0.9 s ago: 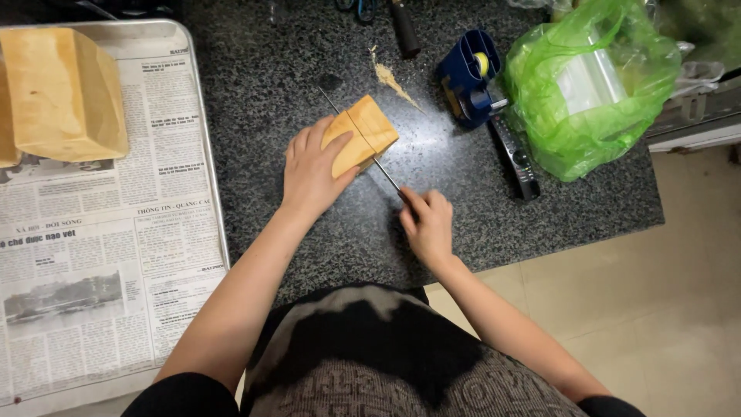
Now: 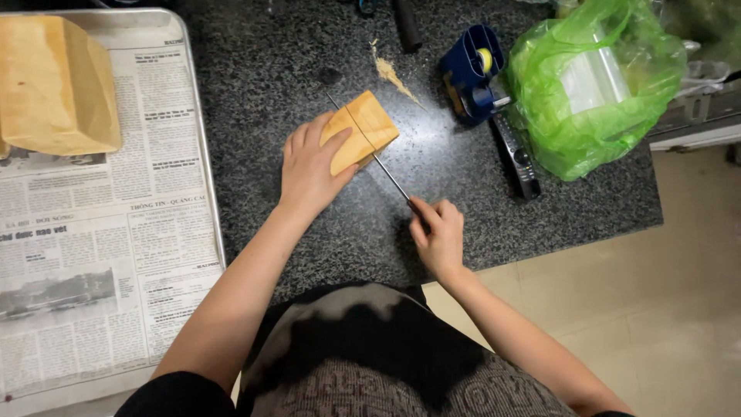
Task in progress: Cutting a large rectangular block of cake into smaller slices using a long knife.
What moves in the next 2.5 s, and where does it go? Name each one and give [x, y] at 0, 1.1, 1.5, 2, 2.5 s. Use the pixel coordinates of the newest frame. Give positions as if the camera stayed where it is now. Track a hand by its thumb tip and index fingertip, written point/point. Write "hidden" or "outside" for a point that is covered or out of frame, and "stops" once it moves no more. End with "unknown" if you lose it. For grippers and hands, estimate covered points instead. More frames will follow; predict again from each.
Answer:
long knife: [380, 164] [365, 146] [380, 165] [373, 156] [366, 149]
right hand: [414, 217]/[412, 200] [396, 196]/[393, 177] [413, 218]/[412, 200] [405, 209]/[401, 189] [397, 201]/[395, 182]

